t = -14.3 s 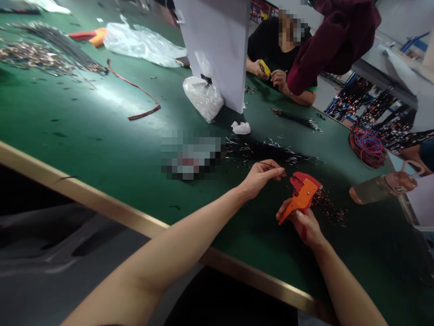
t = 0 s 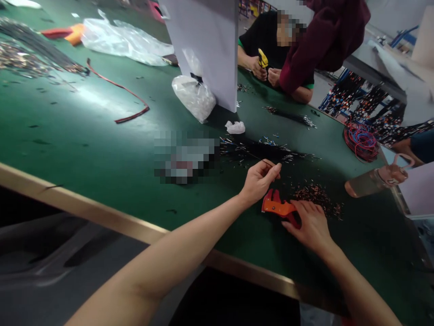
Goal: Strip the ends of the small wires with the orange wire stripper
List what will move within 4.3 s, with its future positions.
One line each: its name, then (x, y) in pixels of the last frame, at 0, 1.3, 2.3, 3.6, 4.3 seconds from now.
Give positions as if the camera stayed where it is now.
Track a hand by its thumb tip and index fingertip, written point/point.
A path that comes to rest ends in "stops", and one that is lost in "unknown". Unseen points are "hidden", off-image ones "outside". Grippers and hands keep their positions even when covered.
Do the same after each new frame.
orange and red wire stripper: (280, 207) (281, 210) (299, 186) stops
thin black wire: (262, 161) (266, 164) (262, 163) (267, 174) (268, 175)
left hand: (283, 165)/(277, 174) (285, 169)/(277, 175) (280, 163)/(277, 169) (290, 178)/(285, 182) (290, 179)/(287, 183)
right hand: (284, 220)/(288, 202) (297, 201)/(295, 194) (286, 201)/(286, 194) (283, 198)/(282, 195) (287, 196)/(287, 204)

